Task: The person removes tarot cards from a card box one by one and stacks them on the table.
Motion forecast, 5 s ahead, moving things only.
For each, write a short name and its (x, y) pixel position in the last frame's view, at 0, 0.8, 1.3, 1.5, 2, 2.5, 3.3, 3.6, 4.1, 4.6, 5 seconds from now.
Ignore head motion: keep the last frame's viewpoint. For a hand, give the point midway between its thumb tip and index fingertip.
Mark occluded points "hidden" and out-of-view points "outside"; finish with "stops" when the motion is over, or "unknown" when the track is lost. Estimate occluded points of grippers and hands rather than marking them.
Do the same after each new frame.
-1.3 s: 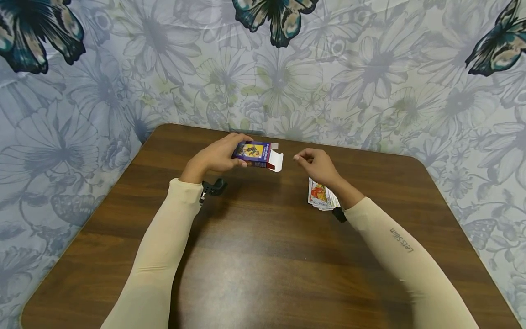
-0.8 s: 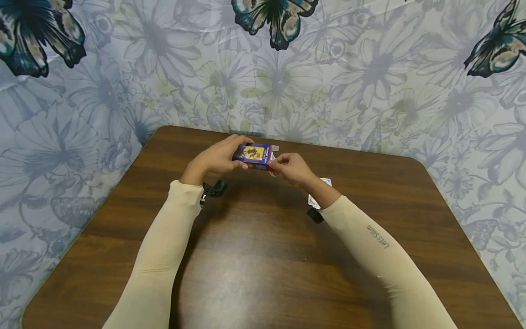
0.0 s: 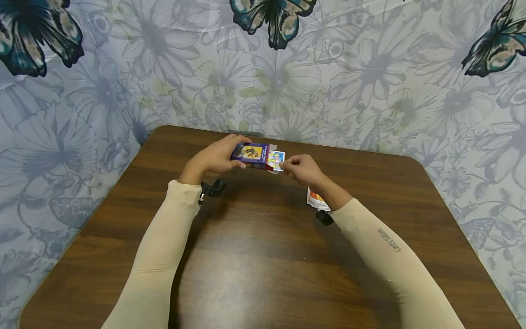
blue tarot card with dark figure and cups: (276, 160) (294, 162) (318, 181) (320, 188) (317, 193) (316, 199) (316, 199) (316, 199) (316, 199) (316, 199) hidden
red and gray angel tarot card: hidden hidden hidden hidden hidden hidden (275, 162) (277, 160) (292, 164) (319, 185) (316, 193)
right hand: (281, 167) (311, 159) (325, 166) (325, 174) (322, 178) (276, 167) (281, 170) (289, 168) (308, 159) (324, 170) (323, 180)

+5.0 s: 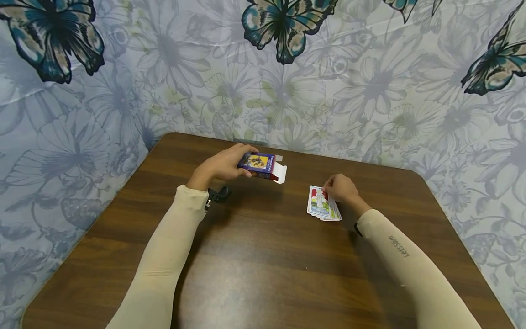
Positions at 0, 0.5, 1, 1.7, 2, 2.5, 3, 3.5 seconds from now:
purple tarot card box: (257, 164) (258, 165) (260, 166) (258, 164) (258, 165) (260, 173) (256, 180) (252, 183)
tarot card with orange wheel: hidden hidden hidden (287, 169) (310, 178) (322, 201) (321, 207) (321, 207)
left hand: (254, 164) (255, 164) (256, 165) (255, 163) (254, 164) (255, 172) (252, 179) (250, 174)
right hand: (325, 189) (285, 171) (275, 180) (303, 176) (320, 169) (325, 187) (319, 181) (305, 179)

